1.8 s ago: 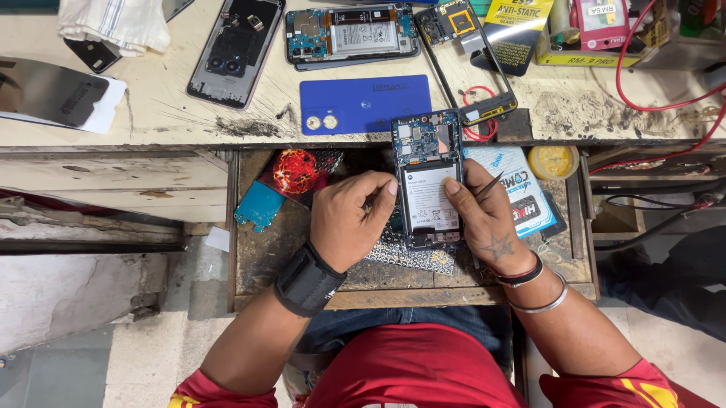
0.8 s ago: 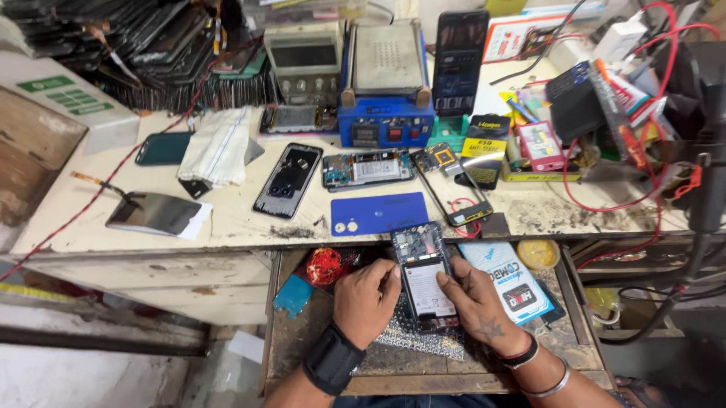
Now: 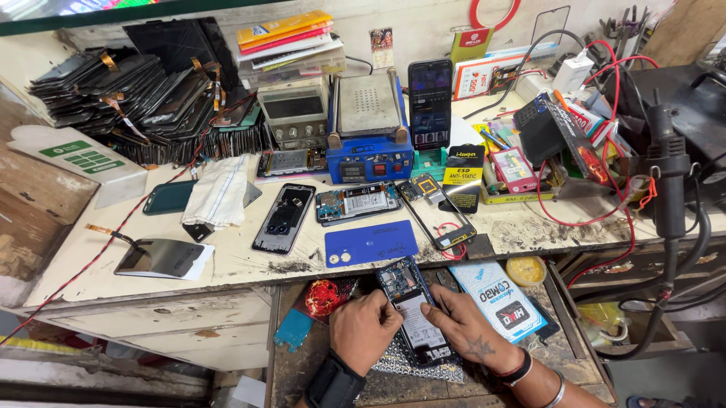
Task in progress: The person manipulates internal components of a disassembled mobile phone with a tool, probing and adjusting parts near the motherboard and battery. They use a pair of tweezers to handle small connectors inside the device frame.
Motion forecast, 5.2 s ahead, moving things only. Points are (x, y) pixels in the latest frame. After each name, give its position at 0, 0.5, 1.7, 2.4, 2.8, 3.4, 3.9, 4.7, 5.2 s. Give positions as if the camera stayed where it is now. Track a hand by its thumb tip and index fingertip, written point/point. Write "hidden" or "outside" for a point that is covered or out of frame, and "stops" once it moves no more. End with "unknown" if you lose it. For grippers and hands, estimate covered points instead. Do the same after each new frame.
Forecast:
opened phone with exposed motherboard and white battery: (414, 312) (414, 312) (421, 304) (422, 301) (422, 304) (423, 302) (422, 301) (417, 296) (419, 302)
thin dark tweezers: (442, 303) (442, 303) (457, 291) (459, 288) (458, 289) (460, 286) (460, 285) (460, 296) (462, 304)
left hand: (393, 309)/(382, 315) (395, 312)/(383, 318) (399, 295)/(386, 302) (394, 295)/(393, 298) (395, 293)/(390, 298) (395, 294)/(399, 301) (396, 293)/(403, 295) (395, 302)/(398, 289) (393, 303)/(397, 292)
right hand: (422, 305)/(428, 312) (422, 307)/(428, 312) (431, 297)/(421, 295) (433, 296)/(422, 292) (433, 297)/(421, 291) (437, 294)/(425, 289) (436, 292)/(423, 287) (432, 299)/(419, 289) (432, 306)/(420, 291)

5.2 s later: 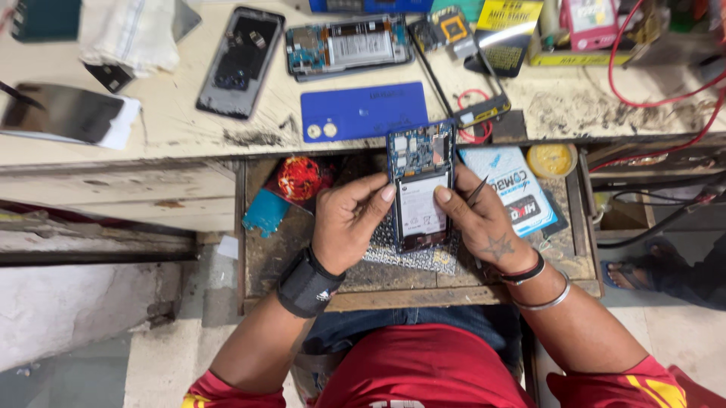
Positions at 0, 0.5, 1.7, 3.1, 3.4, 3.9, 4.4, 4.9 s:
left hand: (390, 189)/(395, 173) (388, 181)/(395, 169) (399, 192)/(380, 199) (394, 180)/(384, 173) (395, 182)/(383, 176) (395, 184)/(381, 179) (389, 183)/(375, 176) (397, 182)/(384, 178)
right hand: (438, 192)/(424, 171) (434, 189)/(414, 168) (439, 189)/(444, 198) (442, 182)/(430, 182) stops

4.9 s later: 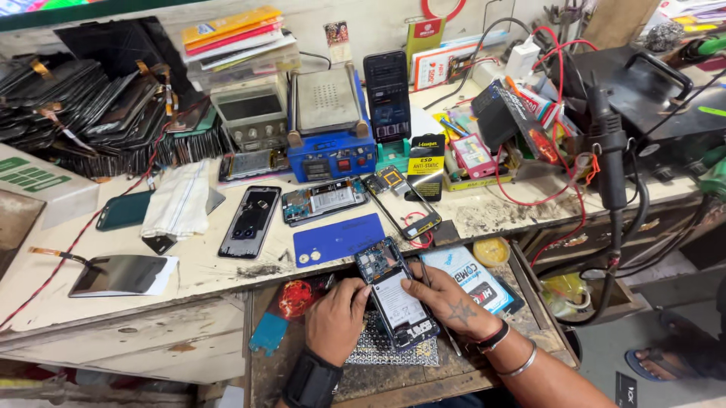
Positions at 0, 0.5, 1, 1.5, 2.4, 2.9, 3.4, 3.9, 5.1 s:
right hand: (402, 284)/(391, 284) (401, 286)/(392, 285) (400, 288)/(394, 289) (399, 291)/(402, 296) (402, 294)/(399, 294) (403, 285)/(398, 285) (402, 285)/(411, 290) (404, 287)/(405, 291) (401, 286)/(397, 288)

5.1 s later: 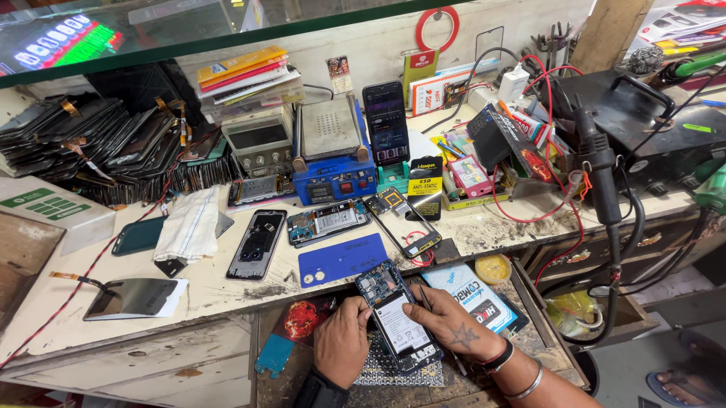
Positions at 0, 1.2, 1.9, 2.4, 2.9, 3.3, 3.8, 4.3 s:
opened phone with exposed motherboard and white battery: (396, 316) (398, 314) (396, 319) (393, 319) (393, 322) (394, 321) (395, 331) (399, 325)
thin dark tweezers: (425, 300) (422, 298) (417, 307) (414, 308) (414, 310) (416, 308) (424, 316) (428, 310)
left hand: (368, 309)/(360, 310) (371, 309)/(365, 310) (371, 314)/(363, 316) (370, 318)/(362, 323) (374, 324)/(362, 328) (375, 323)/(363, 327) (367, 328)/(360, 331) (348, 313)/(344, 313)
right hand: (403, 308)/(400, 310) (404, 305)/(406, 310) (401, 312)/(403, 313) (399, 314)/(402, 315) (399, 317)/(404, 316) (400, 314)/(401, 315) (405, 322)/(407, 323) (405, 316)/(415, 319)

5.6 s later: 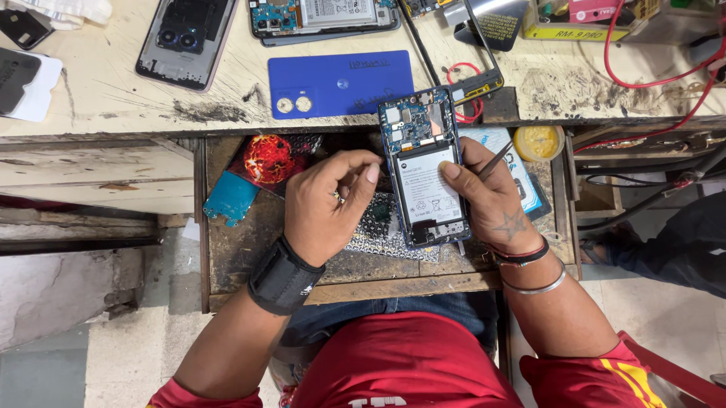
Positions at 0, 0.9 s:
thin dark tweezers: (493, 163) (475, 166)

